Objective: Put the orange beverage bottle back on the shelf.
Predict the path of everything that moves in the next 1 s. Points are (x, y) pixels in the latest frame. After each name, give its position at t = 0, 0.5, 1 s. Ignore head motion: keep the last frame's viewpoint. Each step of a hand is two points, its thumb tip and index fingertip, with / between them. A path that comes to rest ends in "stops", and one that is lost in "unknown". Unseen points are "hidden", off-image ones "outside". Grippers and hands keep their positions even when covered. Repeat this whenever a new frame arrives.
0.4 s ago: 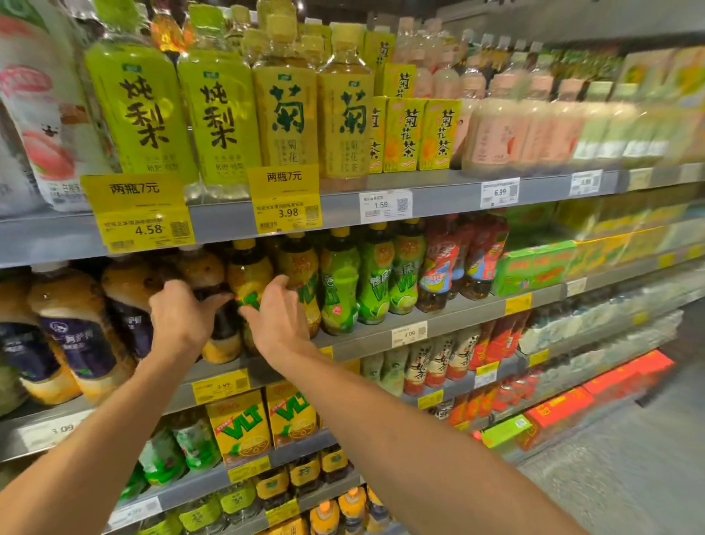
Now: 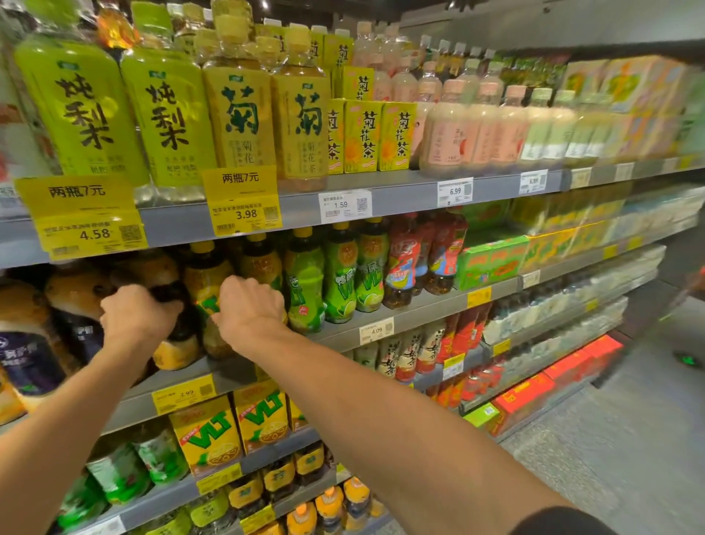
orange milk tea bottle with dark label: (163, 310) (167, 313) (209, 307)
left hand: (182, 302)/(143, 312) (193, 306)/(122, 304) (403, 292)/(387, 283)
right hand: (214, 314)/(233, 298) (336, 281)/(342, 288) (409, 268)/(410, 268)

